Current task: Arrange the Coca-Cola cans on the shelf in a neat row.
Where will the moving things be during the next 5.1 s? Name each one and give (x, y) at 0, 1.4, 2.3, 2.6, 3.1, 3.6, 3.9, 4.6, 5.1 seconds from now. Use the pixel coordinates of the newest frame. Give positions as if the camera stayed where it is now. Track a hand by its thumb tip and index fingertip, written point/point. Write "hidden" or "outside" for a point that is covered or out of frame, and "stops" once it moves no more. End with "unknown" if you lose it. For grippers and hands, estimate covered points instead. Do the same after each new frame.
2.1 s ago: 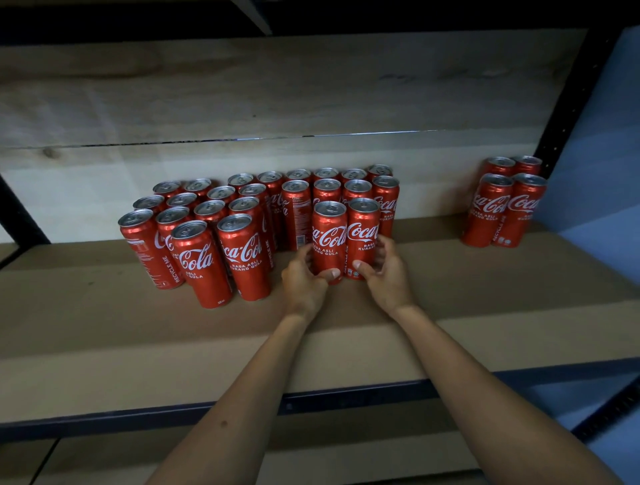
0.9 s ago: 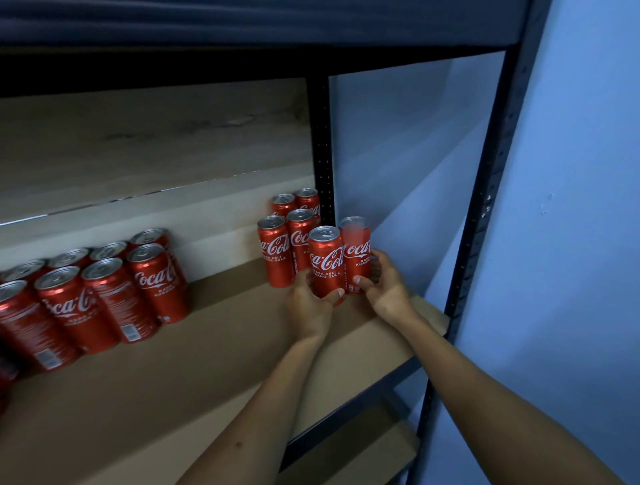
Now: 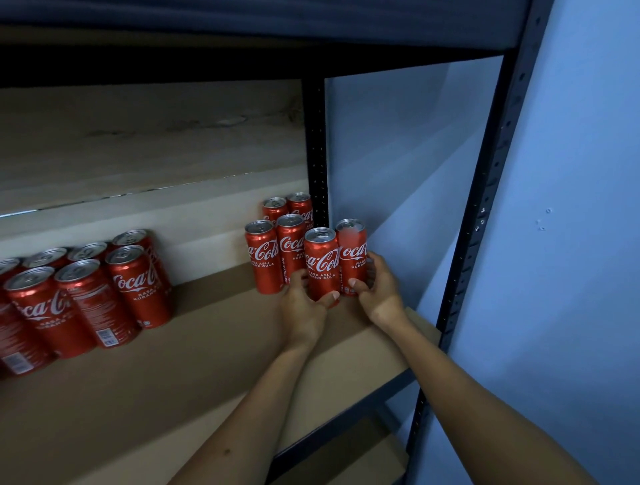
red Coca-Cola can: (97, 303) (97, 303) (99, 307) (95, 315) stops
red Coca-Cola can: (139, 286) (139, 286) (141, 287) (145, 296) (142, 299) stops
left hand: (340, 294)/(314, 272) (115, 350)/(100, 330) (123, 334)/(85, 320) (130, 339)/(92, 327) (127, 343)/(89, 317) (128, 346)/(85, 317) (131, 341)/(82, 319) (123, 346)/(85, 321) (120, 347)/(84, 323)
right hand: (349, 280)/(360, 253) (189, 339)/(191, 329) (141, 318)/(155, 287) (153, 324)/(155, 293) (153, 328)/(155, 297) (151, 329)/(149, 296) (140, 335)/(150, 297) (147, 338)/(156, 298) (142, 339)/(161, 299)

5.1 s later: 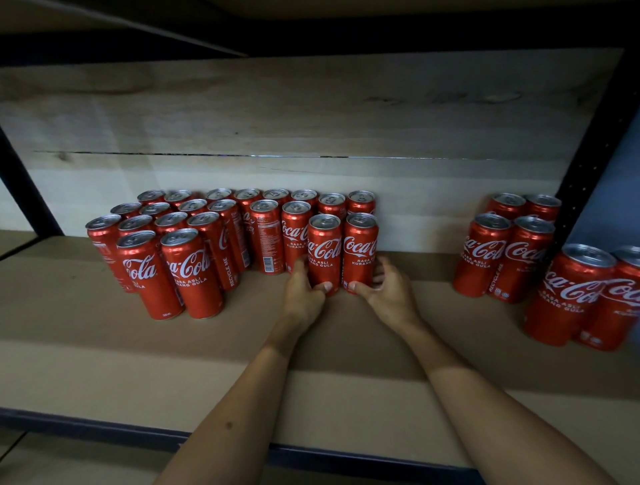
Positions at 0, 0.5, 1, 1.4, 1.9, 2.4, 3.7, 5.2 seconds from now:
red Coca-Cola can: (324, 252) (324, 252) (326, 253) (329, 256) (355, 278) (445, 314) (524, 341) (536, 344)
red Coca-Cola can: (359, 252) (359, 252) (359, 253) (364, 258) (393, 283) (500, 328) (599, 363) (589, 366)
left hand: (330, 284)/(312, 254) (325, 283)/(311, 255) (329, 283)/(313, 256) (332, 289)/(320, 263) (357, 322)/(347, 287) (448, 367)/(430, 321) (548, 408)/(499, 339) (371, 348)/(367, 322)
right hand: (346, 285)/(366, 258) (348, 288)/(363, 257) (350, 288)/(364, 257) (359, 295)/(369, 264) (387, 323)/(401, 289) (483, 371)/(508, 326) (582, 408)/(605, 358) (442, 404)/(443, 387)

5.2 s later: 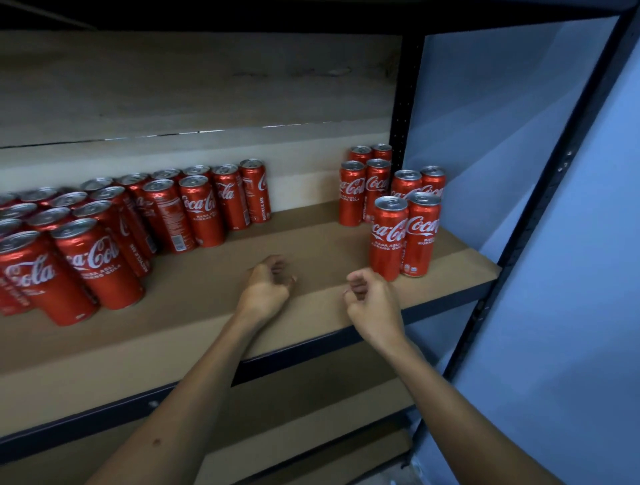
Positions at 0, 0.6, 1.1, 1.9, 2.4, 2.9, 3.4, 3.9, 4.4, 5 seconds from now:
red Coca-Cola can: (231, 197) (231, 197) (231, 197) (231, 197) (232, 197) (238, 197) (248, 198) (252, 196) (274, 189) (275, 187)
red Coca-Cola can: (256, 191) (256, 191) (256, 191) (258, 191) (263, 193) (277, 192) (277, 195) (282, 190) (304, 186) (301, 185)
left hand: (293, 279)/(285, 262) (186, 266)/(164, 248) (188, 244)/(151, 228) (240, 238)/(236, 219) (256, 222)/(222, 207) (252, 221)/(229, 210) (262, 220)/(240, 212) (266, 218)/(246, 210) (288, 213)/(269, 205) (286, 210)/(269, 203)
right hand: (349, 293)/(347, 282) (236, 267)/(234, 258) (206, 242)/(219, 218) (253, 219)/(268, 195) (255, 216)/(270, 199) (267, 219)/(285, 197) (272, 224)/(283, 200) (275, 217)/(289, 200) (295, 210)/(307, 199) (293, 209)/(304, 198)

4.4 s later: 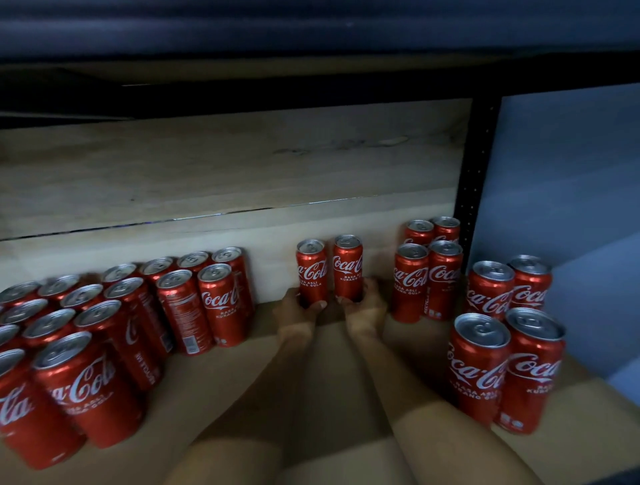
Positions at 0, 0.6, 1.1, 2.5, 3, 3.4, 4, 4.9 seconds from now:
red Coca-Cola can: (348, 268) (343, 267) (341, 266) (337, 265) (332, 264) stops
left hand: (327, 302)/(305, 288) (325, 297)/(305, 285) (324, 296)/(303, 286) (322, 302)/(301, 283) (306, 310)/(300, 292) (278, 329)/(280, 317) (196, 365)/(169, 339) (210, 341)/(184, 323)
right hand: (336, 296)/(351, 282) (333, 295)/(347, 280) (333, 294)/(345, 280) (331, 296)/(345, 279) (338, 313)/(350, 297) (330, 334)/(332, 317) (221, 347)/(238, 322) (228, 338)/(249, 309)

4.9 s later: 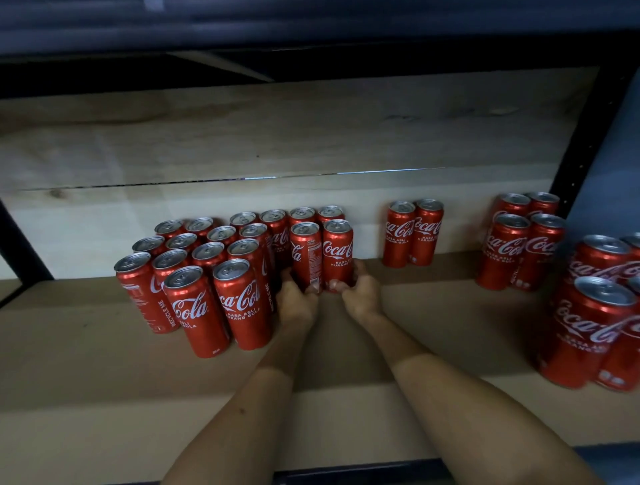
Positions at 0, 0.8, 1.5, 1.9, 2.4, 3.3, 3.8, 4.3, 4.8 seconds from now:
red Coca-Cola can: (306, 257) (361, 272) (388, 282) (398, 281) (401, 283) (396, 276) (395, 277) (389, 269) (389, 269)
red Coca-Cola can: (337, 255) (397, 273) (437, 282) (441, 282) (439, 283) (429, 273) (430, 275) (424, 269) (424, 269)
left hand: (315, 284)/(291, 267) (372, 307)/(347, 284) (392, 320)/(376, 287) (411, 316)/(381, 294) (410, 320)/(384, 292) (403, 312)/(375, 285) (403, 310)/(374, 285) (356, 334)/(357, 322) (209, 357)/(215, 345)
right hand: (329, 284)/(344, 262) (393, 305)/(400, 278) (423, 311)/(443, 286) (427, 313)/(447, 287) (422, 313)/(438, 289) (410, 305)/(424, 279) (411, 307)/(427, 279) (409, 337)/(411, 321) (275, 338)/(288, 321)

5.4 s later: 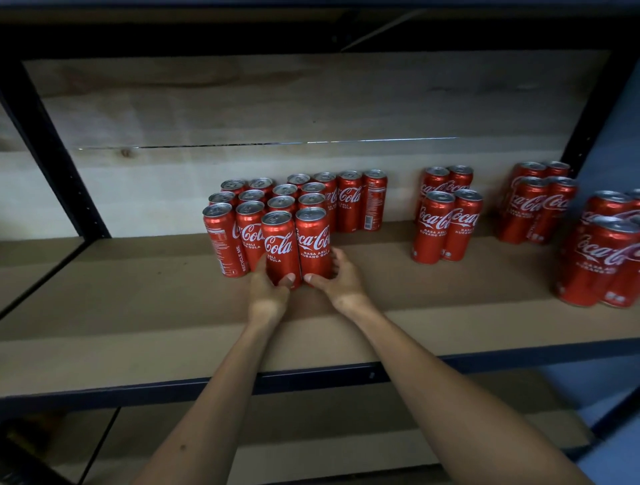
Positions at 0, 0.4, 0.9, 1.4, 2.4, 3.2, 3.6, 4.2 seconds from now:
red Coca-Cola can: (281, 249) (312, 252) (402, 256) (433, 256) (442, 258) stops
red Coca-Cola can: (315, 245) (346, 250) (438, 258) (475, 259) stops
left hand: (293, 273)/(274, 254) (323, 278)/(306, 257) (410, 286)/(387, 262) (448, 287)/(415, 264) (447, 296)/(416, 260) (443, 296)/(415, 264) (445, 297)/(416, 264) (378, 295)/(362, 276)
right hand: (303, 278)/(323, 249) (340, 280)/(353, 253) (424, 288)/(438, 260) (461, 287)/(475, 261) (470, 288)/(476, 259) (470, 290)/(478, 259) (469, 292)/(477, 265) (439, 317)/(441, 309)

